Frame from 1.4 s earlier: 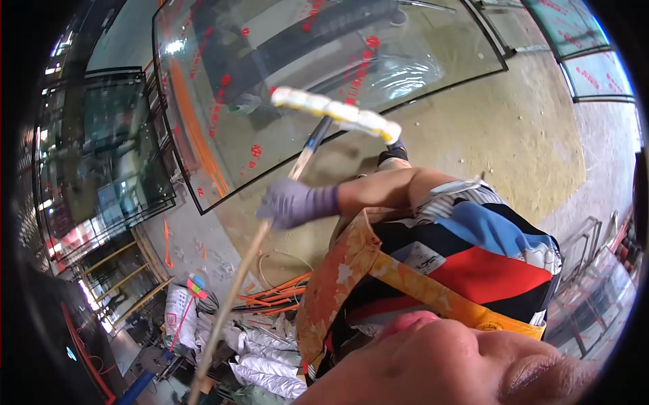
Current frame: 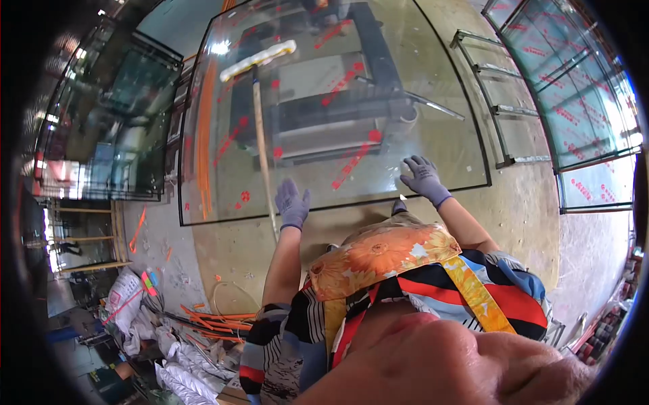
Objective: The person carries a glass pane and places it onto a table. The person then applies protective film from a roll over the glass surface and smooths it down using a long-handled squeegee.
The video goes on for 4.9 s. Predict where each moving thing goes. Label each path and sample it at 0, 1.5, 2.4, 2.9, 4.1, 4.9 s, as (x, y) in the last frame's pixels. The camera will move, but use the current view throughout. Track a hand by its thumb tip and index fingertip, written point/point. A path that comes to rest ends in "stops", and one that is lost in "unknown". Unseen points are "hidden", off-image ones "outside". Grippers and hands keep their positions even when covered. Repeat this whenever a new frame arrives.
left hand: (307, 192)/(288, 179) (364, 162)/(344, 145) (365, 163)/(345, 146) unknown
right hand: (402, 179)/(405, 161) (434, 168)/(442, 157) (441, 161)/(448, 144) (441, 161)/(448, 145) (442, 161)/(448, 144) (431, 143)/(427, 150)

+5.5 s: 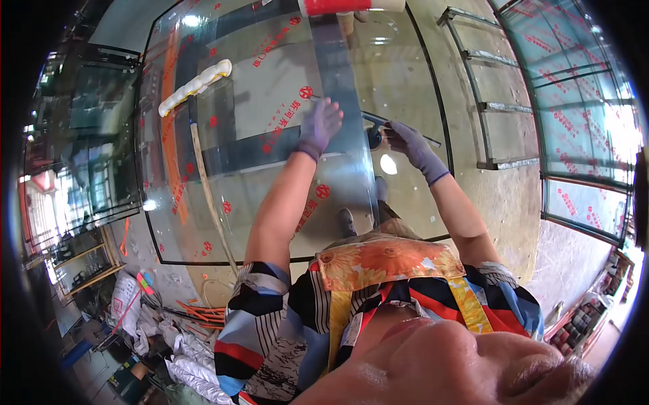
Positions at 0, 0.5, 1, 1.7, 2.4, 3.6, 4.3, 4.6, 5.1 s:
long-handled squeegee with white head: (202, 170) (202, 170) (202, 170) (202, 170) (202, 170) (202, 170) (202, 170) (202, 170) (213, 199)
clear protective film with red print: (350, 6) (350, 6) (363, 11) (365, 20) (365, 35) (384, 182) (390, 178) (387, 174) (385, 126)
left hand: (322, 100)/(329, 102) (333, 43)/(329, 41) (338, 32)/(341, 36) (345, 28)/(346, 29) (314, 45)/(315, 49) (345, 241)/(344, 243) (353, 238)/(353, 241) (352, 239)/(354, 244) (252, 279)/(232, 281)
right hand: (395, 125)/(386, 128) (396, 110)/(387, 114) (391, 93)/(381, 97) (408, 24)/(400, 28) (414, 34)/(424, 30) (437, 228)/(438, 224) (438, 219)/(443, 214) (388, 236)/(394, 235) (391, 213)/(390, 223)

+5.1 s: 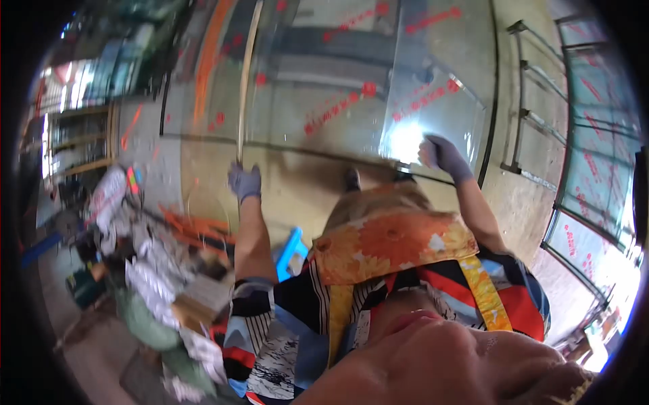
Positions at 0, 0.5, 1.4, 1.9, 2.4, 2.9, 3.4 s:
long-handled squeegee with white head: (244, 81) (276, 65) (331, 34) outside (359, 71) (252, 207) (300, 185)
clear protective film with red print: (438, 76) (437, 41) stops
left hand: (254, 166)/(231, 161) (232, 195)/(224, 191) (347, 51)/(336, 31) outside (292, 144)/(299, 105) (142, 298)/(136, 282) (243, 259)/(245, 247)
right hand: (430, 136)/(427, 146) (313, 124)/(286, 92) outside (439, 10)/outside (427, 37)/(425, 19) (287, 214)/(283, 207) (401, 195)/(398, 183)

